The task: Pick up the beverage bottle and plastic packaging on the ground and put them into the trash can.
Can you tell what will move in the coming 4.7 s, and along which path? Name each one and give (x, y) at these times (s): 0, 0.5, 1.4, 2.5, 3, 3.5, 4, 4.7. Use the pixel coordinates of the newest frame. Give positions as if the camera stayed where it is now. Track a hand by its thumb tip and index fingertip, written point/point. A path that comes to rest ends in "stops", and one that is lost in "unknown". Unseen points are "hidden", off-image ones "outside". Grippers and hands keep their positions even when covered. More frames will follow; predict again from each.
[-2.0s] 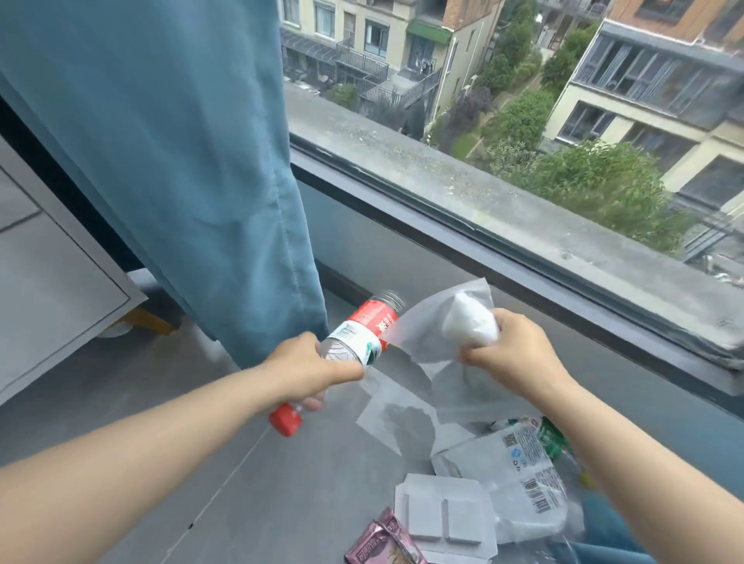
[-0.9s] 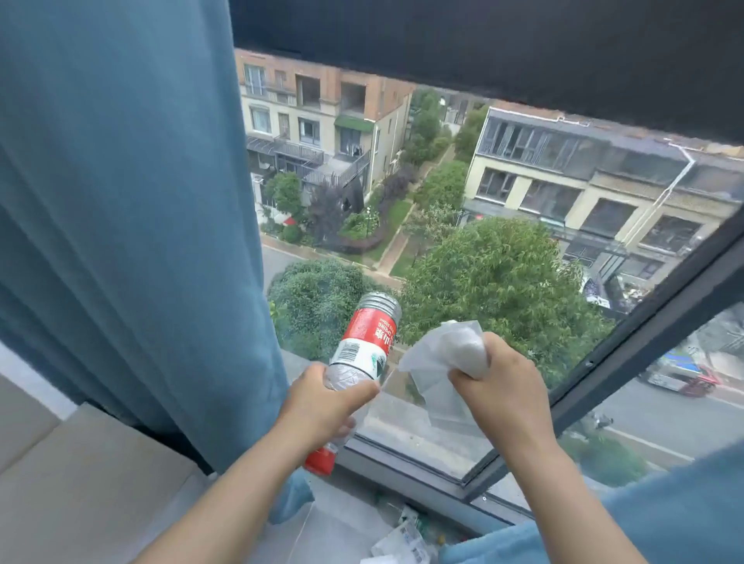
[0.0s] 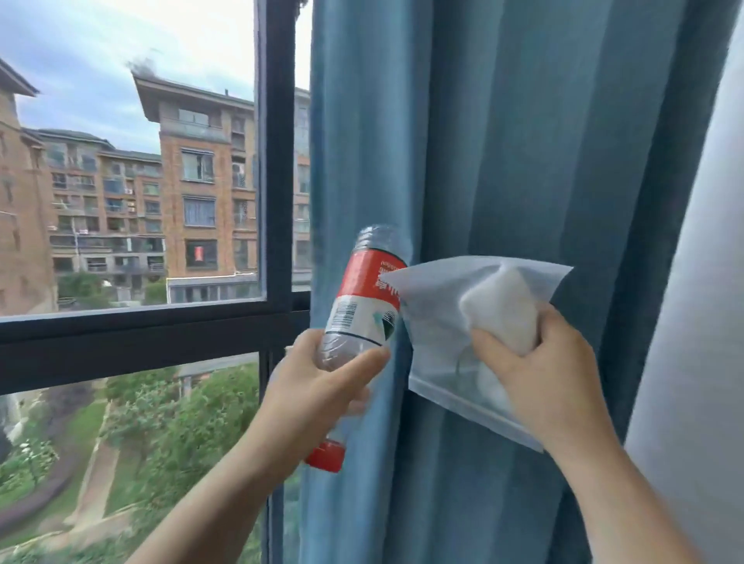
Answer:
red-label water bottle: (356, 335) (615, 363) outside outside outside outside outside outside
translucent plastic bag with white wad: (474, 337) outside outside outside outside outside outside outside
left hand: (387, 354)/(358, 344) (716, 392)/(656, 375) outside outside/(709, 524) outside outside outside outside
right hand: (477, 328)/(492, 329) outside outside outside outside outside outside outside

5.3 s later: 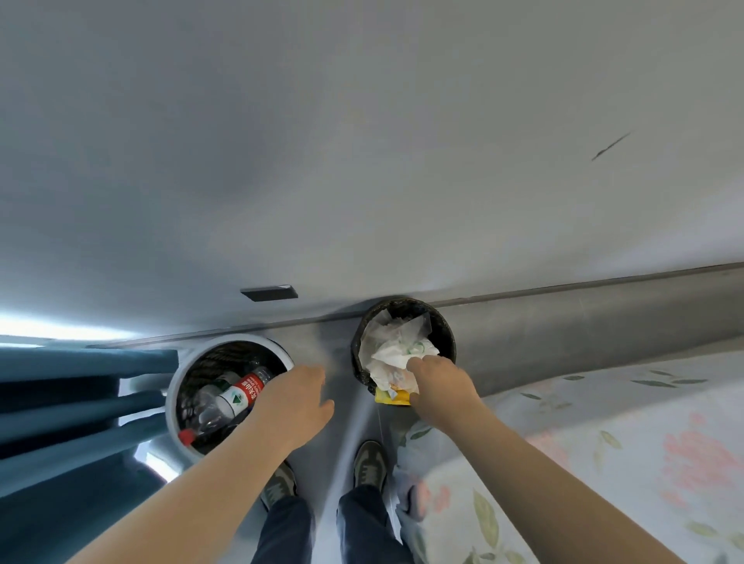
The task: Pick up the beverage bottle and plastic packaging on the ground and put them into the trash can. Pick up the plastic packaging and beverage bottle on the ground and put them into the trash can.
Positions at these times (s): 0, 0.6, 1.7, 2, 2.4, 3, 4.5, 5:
left hand: (332, 390)/(324, 375) outside unknown
right hand: (417, 384)/(415, 371) outside/(144, 460) unknown

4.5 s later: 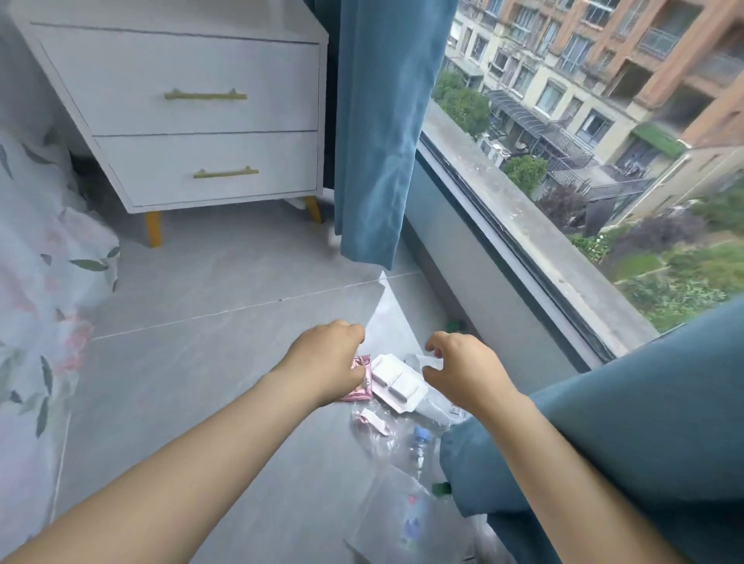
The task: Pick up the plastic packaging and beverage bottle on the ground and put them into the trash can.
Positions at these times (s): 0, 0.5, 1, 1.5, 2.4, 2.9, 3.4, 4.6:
green-label water bottle: (453, 330) (453, 330) (453, 330) (453, 330) (469, 373) (463, 379) (465, 388) (445, 383)
white barcode packaging with wrappers: (432, 395) (432, 395) (432, 395) (432, 395) (442, 394) (421, 427) (422, 429) (342, 428)
left hand: (362, 360)/(359, 339) (363, 435)/(362, 415) (375, 444)/(378, 425) (415, 424)/(416, 403) (431, 422)/(434, 359) (414, 420)/(403, 391) (415, 442)/(395, 392) (336, 426)/(328, 416)
right hand: (429, 358)/(427, 337) (466, 423)/(467, 410) (531, 477)/(536, 467) (513, 436)/(525, 420) (470, 404)/(483, 380) (466, 410)/(480, 383) (468, 419)/(483, 397) (449, 424)/(460, 403)

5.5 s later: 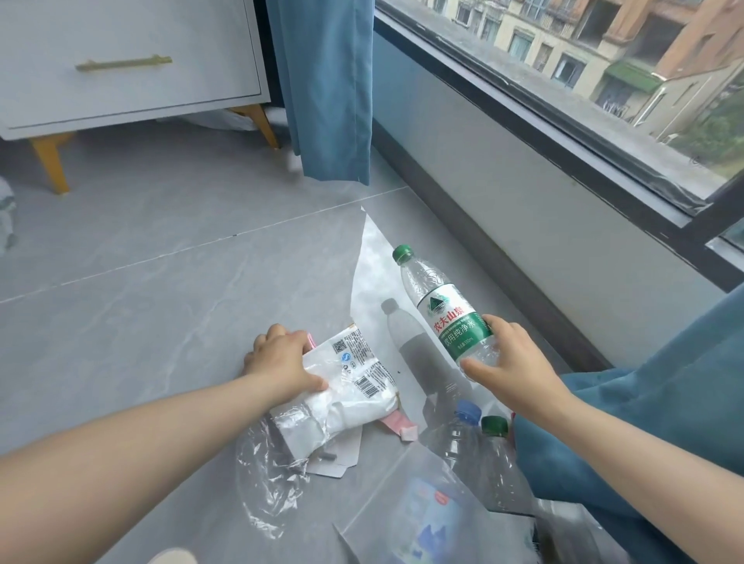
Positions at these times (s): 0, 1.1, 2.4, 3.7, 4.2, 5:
green-label water bottle: (448, 314) (463, 312) (457, 312) (458, 310) (460, 308) (473, 146)
white barcode packaging with wrappers: (334, 392) (364, 455) (303, 381) (398, 479) (396, 478) (365, 289)
left hand: (328, 383)/(308, 356) (339, 439)/(322, 427) (292, 386)/(281, 348) (379, 434)/(392, 420) (383, 432)/(392, 413) (317, 295)/(292, 279)
right hand: (461, 357)/(474, 314) (478, 354)/(494, 309) (473, 355)/(488, 305) (472, 349)/(490, 305) (472, 350)/(489, 305) (490, 227)/(520, 165)

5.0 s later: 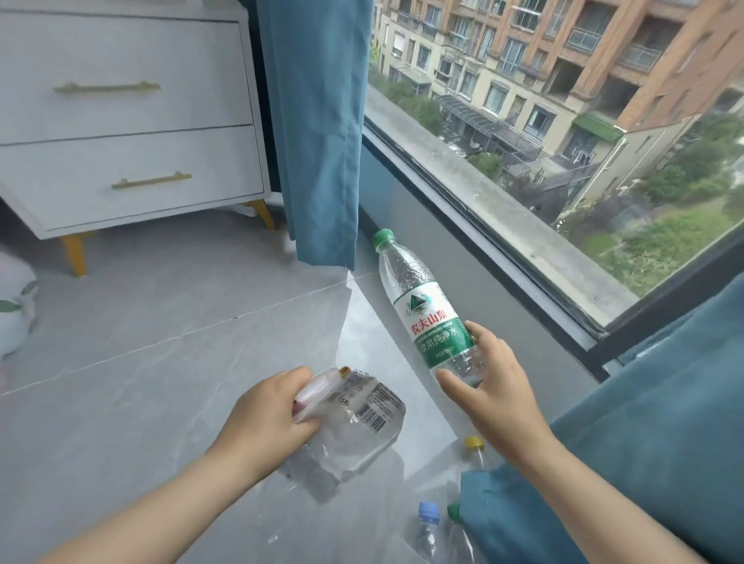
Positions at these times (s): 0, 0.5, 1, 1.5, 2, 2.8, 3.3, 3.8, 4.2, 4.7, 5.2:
green-label water bottle: (427, 312) outside hidden hidden hidden hidden hidden hidden hidden hidden hidden
white barcode packaging with wrappers: (349, 421) outside hidden hidden hidden hidden hidden hidden hidden hidden hidden
left hand: (312, 413)/(295, 406) outside unknown
right hand: (439, 368)/(462, 317) outside unknown

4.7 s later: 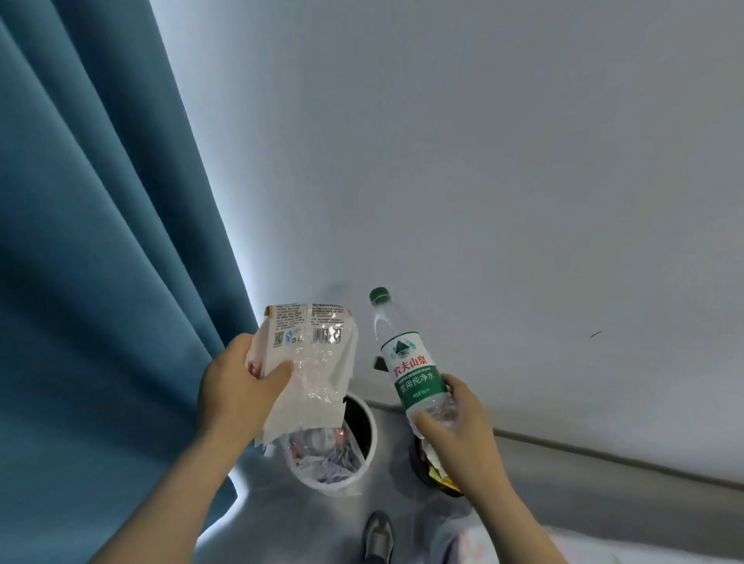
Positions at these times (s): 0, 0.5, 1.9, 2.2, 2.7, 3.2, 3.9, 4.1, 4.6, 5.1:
green-label water bottle: (407, 361) (377, 433) hidden hidden hidden (343, 452) stops
white barcode packaging with wrappers: (306, 366) (296, 410) (328, 428) (360, 426) (408, 436) (469, 444) (478, 454) (472, 445) (453, 436) (454, 436)
left hand: (288, 361)/(272, 359) (282, 408)/(272, 406) (316, 422)/(312, 415) (351, 420)/(348, 412) (400, 428)/(391, 423) (453, 443)/(443, 436) (446, 434)/(436, 430) (435, 436)/(432, 431) (428, 443)/(425, 438) (424, 444)/(423, 438)
right hand: (411, 414)/(434, 375) (384, 422)/(394, 410) (338, 420)/(351, 415) (359, 430)/(364, 421) (408, 440)/(413, 433) (468, 450)/(476, 449) (487, 460)/(494, 459) (483, 455)/(487, 447) (458, 453)/(460, 435) (468, 454)/(466, 437)

